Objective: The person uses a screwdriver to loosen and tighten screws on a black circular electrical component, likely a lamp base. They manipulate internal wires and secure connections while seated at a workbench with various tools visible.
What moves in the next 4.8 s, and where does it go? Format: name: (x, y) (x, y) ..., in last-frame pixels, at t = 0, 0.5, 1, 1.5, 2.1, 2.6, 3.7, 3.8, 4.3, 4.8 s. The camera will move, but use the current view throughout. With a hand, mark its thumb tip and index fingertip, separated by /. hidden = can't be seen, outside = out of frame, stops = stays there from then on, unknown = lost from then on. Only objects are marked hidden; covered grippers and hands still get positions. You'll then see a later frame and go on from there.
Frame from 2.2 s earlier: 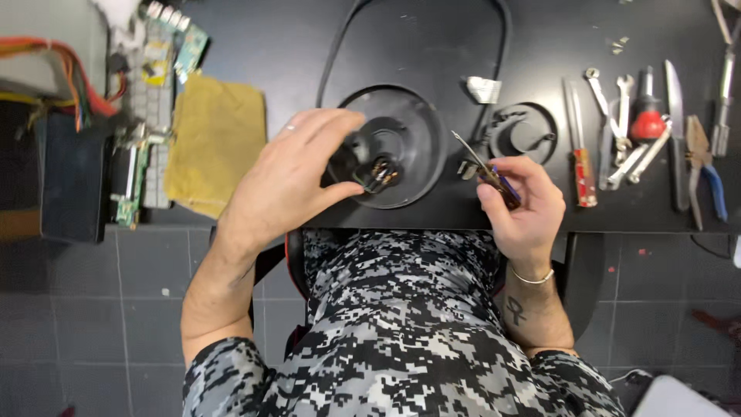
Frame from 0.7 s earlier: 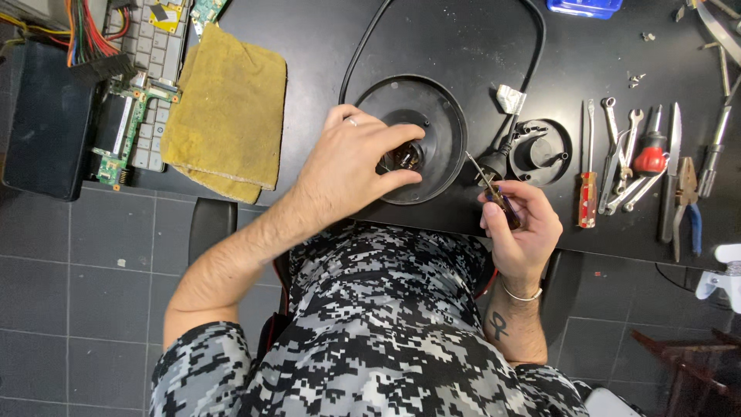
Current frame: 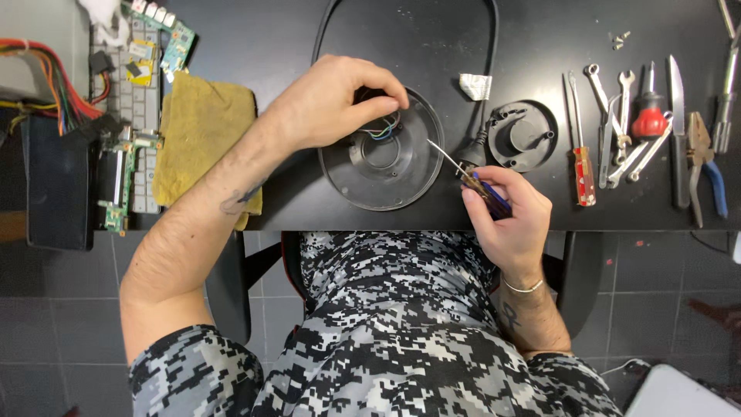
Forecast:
blue-handled screwdriver: (470, 180) (462, 175) (452, 181) (445, 178) (442, 177) (439, 177) (437, 184) (439, 183) (437, 191) (437, 192)
small black round connector with wires: (375, 107) (386, 109) (380, 131) (383, 132) (386, 134) (390, 140) (389, 145) (390, 145) (392, 148) (394, 151)
left hand: (397, 102)/(406, 107) (378, 132)/(414, 102) (382, 153)/(384, 117) (386, 150)/(394, 110) (387, 152)/(396, 111) (388, 156)/(400, 117) (390, 164)/(398, 125) (389, 164)/(399, 125) (391, 165)/(404, 127) (394, 166)/(408, 130)
right hand: (469, 187)/(479, 173) (465, 177)/(469, 167) (458, 181)/(462, 174) (448, 179)/(449, 172) (445, 180)/(446, 173) (442, 178)/(442, 168) (432, 185)/(441, 178) (432, 182)/(441, 180) (430, 192)/(445, 173) (438, 194)/(441, 186)

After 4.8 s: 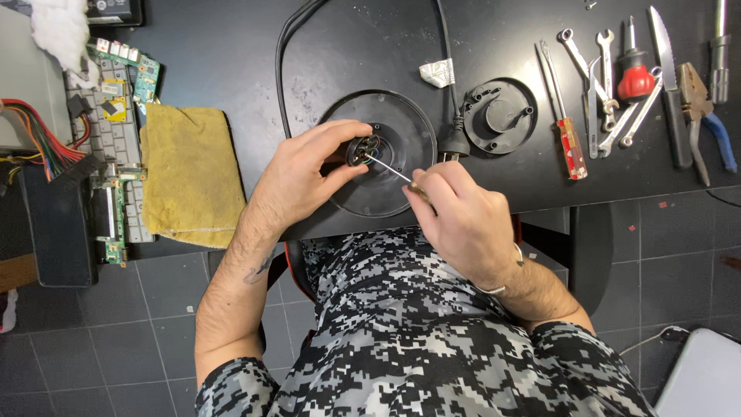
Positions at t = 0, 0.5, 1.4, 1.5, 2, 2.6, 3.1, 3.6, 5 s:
blue-handled screwdriver: (413, 185) (415, 186) (415, 181) (415, 183) (416, 183) (420, 184) (419, 184) (420, 185) (437, 179)
small black round connector with wires: (362, 151) (364, 150) (364, 148) (364, 145) (364, 148) (366, 152) (366, 152) (368, 157) (338, 130)
left hand: (365, 165)/(372, 127) (368, 167)/(373, 130) (365, 165)/(372, 127) (366, 163)/(372, 123) (369, 164)/(375, 125) (374, 168)/(380, 132) (374, 167)/(377, 129) (374, 169)/(380, 135) (344, 142)/(346, 98)
right hand: (415, 187)/(416, 178) (412, 191)/(420, 182) (408, 182)/(419, 178) (406, 185)/(415, 172) (409, 182)/(421, 179) (410, 186)/(420, 172) (411, 187)/(421, 176) (412, 187)/(418, 175) (434, 184)/(440, 172)

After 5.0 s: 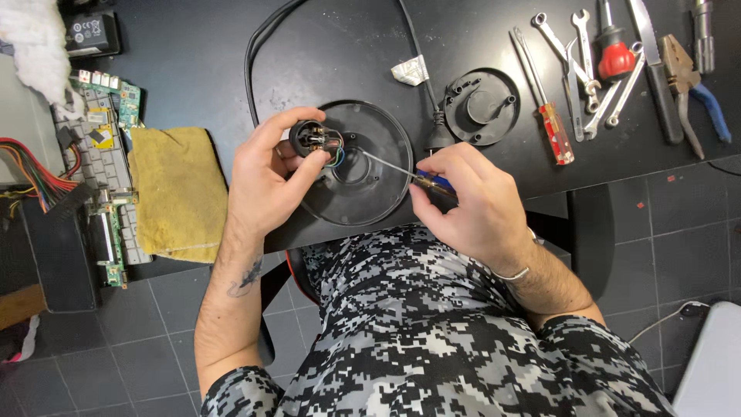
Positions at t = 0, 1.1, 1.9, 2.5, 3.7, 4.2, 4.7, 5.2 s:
blue-handled screwdriver: (417, 178) (390, 184) (397, 181) (400, 178) (404, 176) stops
small black round connector with wires: (314, 139) (326, 160) (341, 160) (346, 158) (350, 157) (349, 158) (347, 159) (343, 164)
left hand: (321, 151)/(318, 107) (343, 157)/(334, 131) (352, 158)/(343, 125) (355, 158)/(343, 125) (361, 167)/(350, 124) stops
right hand: (414, 184)/(419, 172) (398, 188)/(396, 172) (402, 186)/(405, 166) (405, 179)/(402, 167) (408, 183)/(416, 169) (410, 179)/(419, 174) (402, 185)/(411, 169) (406, 182)/(404, 174)

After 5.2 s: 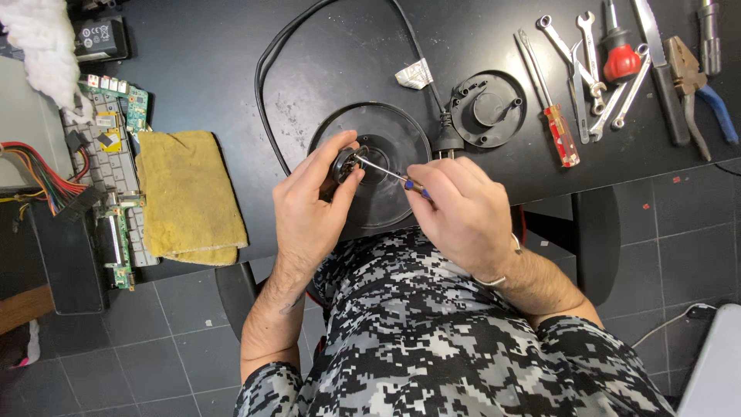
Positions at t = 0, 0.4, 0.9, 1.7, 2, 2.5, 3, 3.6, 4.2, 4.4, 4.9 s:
blue-handled screwdriver: (409, 182) (402, 181) (407, 181) (405, 182) (403, 180) (401, 178) (411, 179) (405, 171) (391, 171) (390, 168) (500, 109)
small black round connector with wires: (346, 164) (345, 161) (349, 161) (344, 162) (343, 159) (340, 158) (349, 153) (347, 148) (358, 164) (359, 164) (349, 149)
left hand: (359, 165)/(352, 130) (358, 168)/(352, 131) (360, 168)/(352, 131) (356, 168)/(344, 126) (355, 168)/(340, 127) (352, 167)/(335, 124) (344, 156)/(333, 123) (357, 156)/(373, 133) (362, 155)/(368, 150) stops
right hand: (409, 183)/(407, 174) (399, 187)/(408, 175) (403, 183)/(410, 176) (401, 182)/(414, 173) (397, 183)/(411, 172) (397, 179)/(411, 172) (407, 180)/(417, 173) (385, 167)/(393, 166) (377, 160)/(373, 160) (381, 157)/(375, 161) (473, 104)/(479, 108)

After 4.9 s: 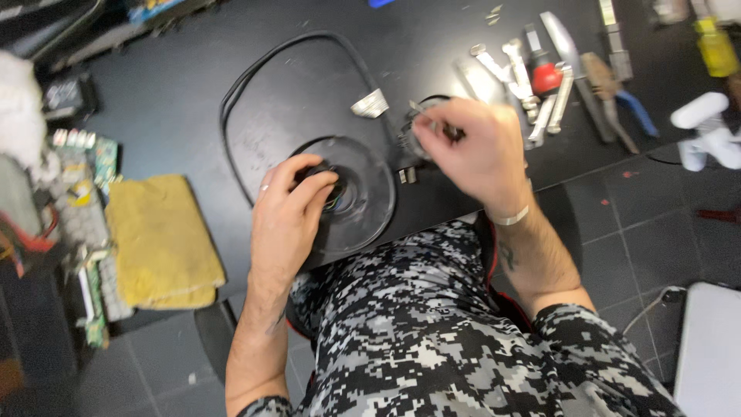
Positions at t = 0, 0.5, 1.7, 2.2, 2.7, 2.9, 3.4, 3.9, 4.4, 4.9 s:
blue-handled screwdriver: (443, 126) (458, 65) (414, 197) (372, 205) (369, 207) (372, 221) (347, 260) (345, 262) (480, 171) (496, 156)
small black round connector with wires: (315, 176) (321, 174) (317, 187) (315, 187) (316, 186) (314, 185) (317, 189) (320, 190) (329, 187) (332, 185)
left hand: (329, 183)/(335, 179) (328, 185)/(336, 177) (318, 191)/(327, 188) (332, 213)/(320, 185) (336, 215)/(308, 174) (341, 210)/(330, 207) (326, 213)/(333, 214) (322, 215)/(332, 216) (333, 212)/(340, 216) (330, 206)/(337, 211)
right hand: (420, 125)/(425, 128) (455, 71)/(460, 76) (387, 196)/(385, 185) (346, 199)/(339, 196) (340, 205)/(338, 206) (342, 209)/(342, 211) (337, 223)/(337, 226) (334, 224)/(334, 230) (488, 177)/(459, 152) (491, 160)/(500, 153)

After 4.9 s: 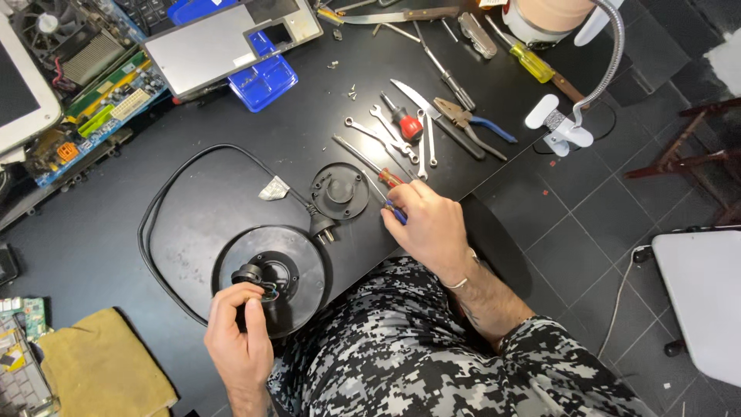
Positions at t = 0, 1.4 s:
right hand: (387, 208)/(392, 201) (362, 119)/(365, 118)

